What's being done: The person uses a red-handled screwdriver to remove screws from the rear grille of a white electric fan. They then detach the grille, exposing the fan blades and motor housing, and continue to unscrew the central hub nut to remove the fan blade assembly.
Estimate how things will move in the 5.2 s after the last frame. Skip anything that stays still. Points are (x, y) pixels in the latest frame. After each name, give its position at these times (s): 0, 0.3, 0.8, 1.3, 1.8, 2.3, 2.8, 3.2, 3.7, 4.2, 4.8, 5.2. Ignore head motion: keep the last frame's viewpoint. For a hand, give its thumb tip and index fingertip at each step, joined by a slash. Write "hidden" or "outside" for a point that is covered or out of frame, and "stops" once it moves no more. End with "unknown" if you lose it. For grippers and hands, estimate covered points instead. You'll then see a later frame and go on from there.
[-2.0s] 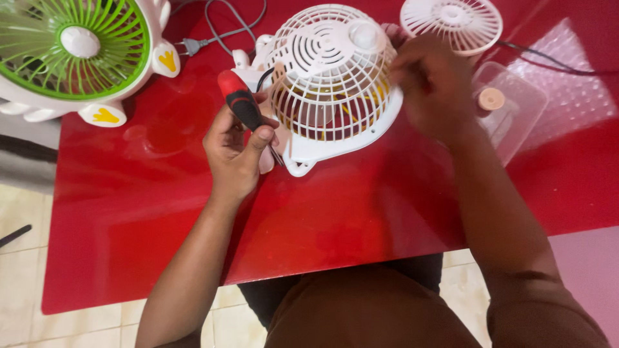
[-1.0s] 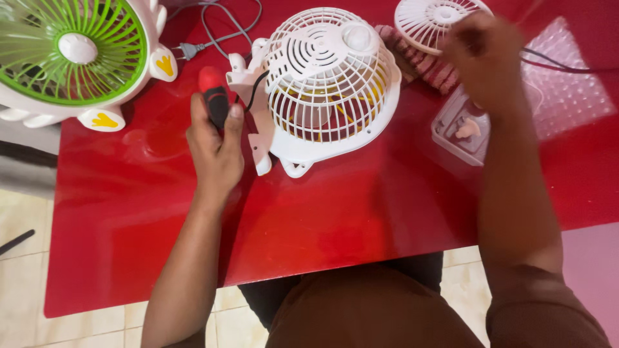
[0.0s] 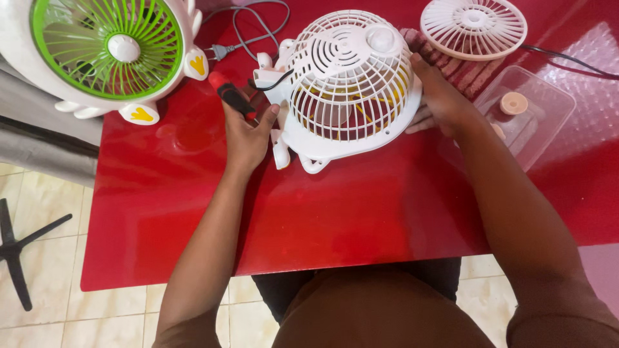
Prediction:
red and black screwdriver: (237, 101) (232, 102) (214, 102) (256, 103) (244, 95) (240, 109) (238, 109) (248, 119) (206, 109) (199, 104) (198, 105) (193, 115)
white fan body with blades: (346, 89) (346, 88) (333, 94) (369, 85) (281, 70) (294, 79) (321, 81) (326, 74) (319, 84) (313, 81) (312, 84) (317, 82)
yellow cartoon front fan cover: hidden hidden (341, 132) (434, 104) (330, 76) (358, 89) (440, 84) (580, 45) outside outside outside outside
left hand: (277, 108)/(248, 83) (272, 111)/(243, 94) (250, 100)/(231, 98) (286, 110)/(269, 101) (270, 99)/(263, 87) (294, 153)/(252, 75) (285, 154)/(254, 77) (301, 159)/(258, 97) (245, 136)/(228, 86) (237, 137)/(213, 83) (235, 136)/(215, 85) (241, 114)/(217, 103)
right hand: (416, 55)/(397, 75) (424, 54)/(412, 77) (411, 75)/(409, 76) (465, 96)/(482, 23) (335, 121)/(342, 72) (357, 118)/(359, 82) (410, 90)/(427, 50) (553, 14)/outside unknown

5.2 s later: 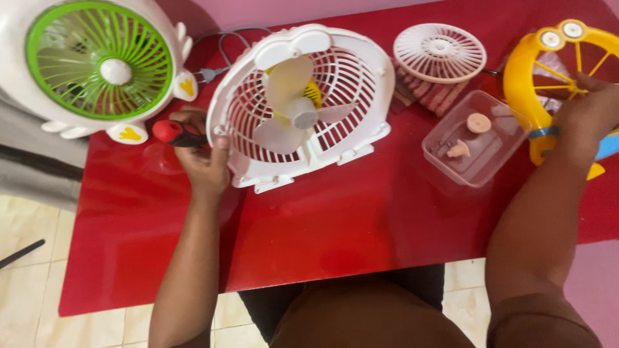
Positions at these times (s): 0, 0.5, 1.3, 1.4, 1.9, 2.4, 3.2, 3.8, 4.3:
red and black screwdriver: (182, 135) (190, 144) (184, 146) (180, 139) (215, 116) (228, 111) (232, 115) (232, 114) (224, 113)
white fan body with blades: (300, 106) (301, 108) (308, 111) (312, 120) (326, 146) stops
yellow cartoon front fan cover: (569, 95) (555, 107) (546, 109) stops
left hand: (228, 134)/(205, 124) (220, 135)/(212, 123) (221, 130)/(218, 124) (221, 127)/(219, 126) (245, 123)/(246, 126) (240, 112)/(255, 118) (248, 125)/(254, 129) (252, 128)/(254, 128) (245, 122)/(249, 123)
right hand: (578, 100)/(582, 75) (570, 75)/(568, 75) (397, 90)/(394, 81) (401, 88)/(398, 77) (395, 102)/(389, 96) (396, 92)/(381, 106) (399, 92)/(386, 100) (388, 101)/(387, 106) (390, 102)/(389, 108)

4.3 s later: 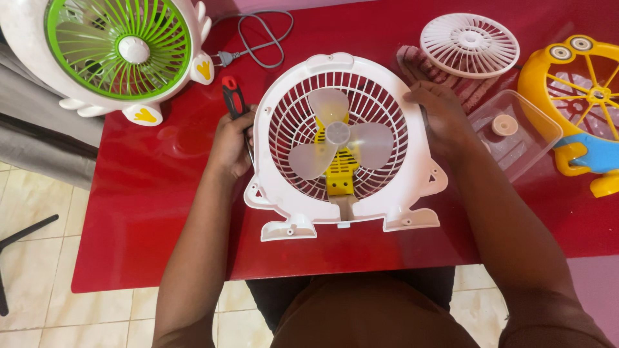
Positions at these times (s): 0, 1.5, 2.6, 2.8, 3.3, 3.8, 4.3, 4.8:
red and black screwdriver: (235, 102) (241, 104) (292, 190) (314, 224) (318, 219) (285, 187) stops
left hand: (256, 113)/(261, 114) (263, 117)/(272, 114) (304, 167)/(302, 157) (325, 193)/(334, 179) (335, 202)/(340, 183) (315, 162)/(307, 160) stops
right hand: (410, 95)/(409, 101) (420, 90)/(393, 93) (370, 155)/(371, 150) (343, 195)/(340, 179) (350, 195)/(348, 191) (600, 57)/(579, 87) (613, 60)/(591, 84) (616, 57)/(589, 72)

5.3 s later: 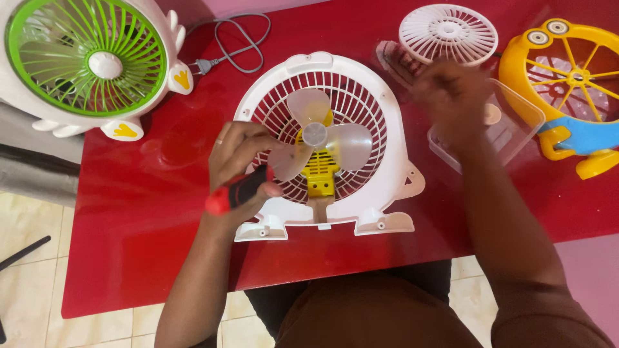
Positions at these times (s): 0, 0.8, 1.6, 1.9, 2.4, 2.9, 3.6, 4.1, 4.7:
red and black screwdriver: (242, 189) (324, 179) (331, 161) (330, 156) (321, 118) (322, 137) (327, 155) (325, 163) (329, 151)
left hand: (291, 192)/(277, 147) (340, 191)/(327, 169) (340, 191)/(333, 170) (340, 186)/(328, 166) (338, 149)/(316, 145) (324, 167)/(327, 136) (324, 179)/(325, 159) (327, 184)/(318, 164) (330, 178)/(338, 142)
right hand: (425, 84)/(422, 88) (318, 211)/(306, 153) (328, 178)/(320, 154) (328, 172)/(320, 149) (326, 133)/(326, 117) (326, 160)/(303, 130) (318, 174)/(329, 147) (320, 180)/(326, 156) (324, 159)/(338, 145)

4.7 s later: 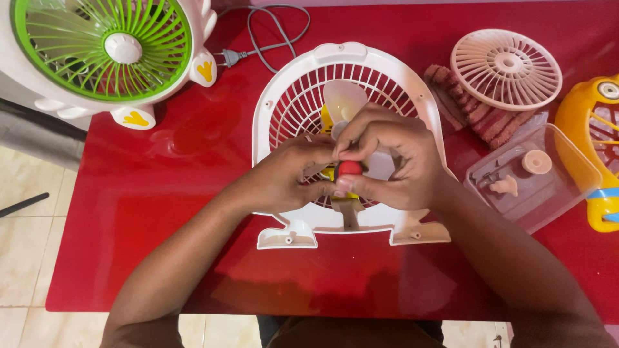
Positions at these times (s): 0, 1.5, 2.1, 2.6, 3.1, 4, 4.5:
red and black screwdriver: (348, 172) (341, 157) (343, 158) (339, 165) (336, 170) stops
left hand: (345, 199)/(358, 162) (336, 183)/(341, 150) (338, 194)/(350, 140) (337, 174)/(345, 152) (341, 195)/(350, 141) (343, 199)/(347, 160) (336, 195)/(344, 163)
right hand: (342, 182)/(359, 170) (314, 170)/(320, 153) (315, 174)/(326, 144) (326, 195)/(327, 163) (326, 196)/(323, 174) (326, 197)/(332, 180) (326, 192)/(327, 168)

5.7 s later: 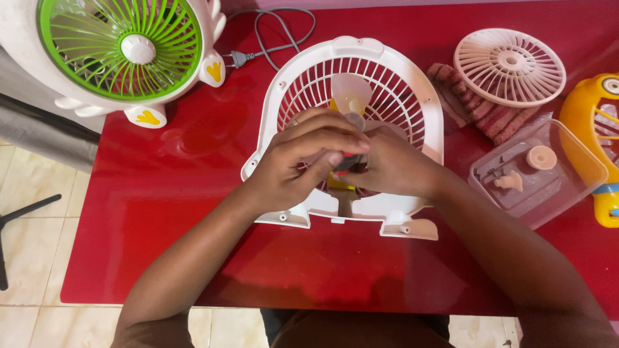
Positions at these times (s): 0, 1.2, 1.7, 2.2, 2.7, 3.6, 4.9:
red and black screwdriver: (348, 159) (356, 155) (339, 155) (338, 148) (346, 147) (351, 141) (348, 140)
left hand: (346, 168)/(358, 151) (352, 175)/(347, 147) (355, 184)/(360, 138) (349, 168)/(365, 131) (343, 163)/(361, 128) (347, 166)/(354, 111) (340, 161)/(323, 101)
right hand: (338, 181)/(334, 156) (335, 181)/(338, 163) (338, 181)/(335, 159) (337, 170)/(341, 141) (339, 173)/(334, 138) (339, 174)/(336, 151) (341, 175)/(334, 156)

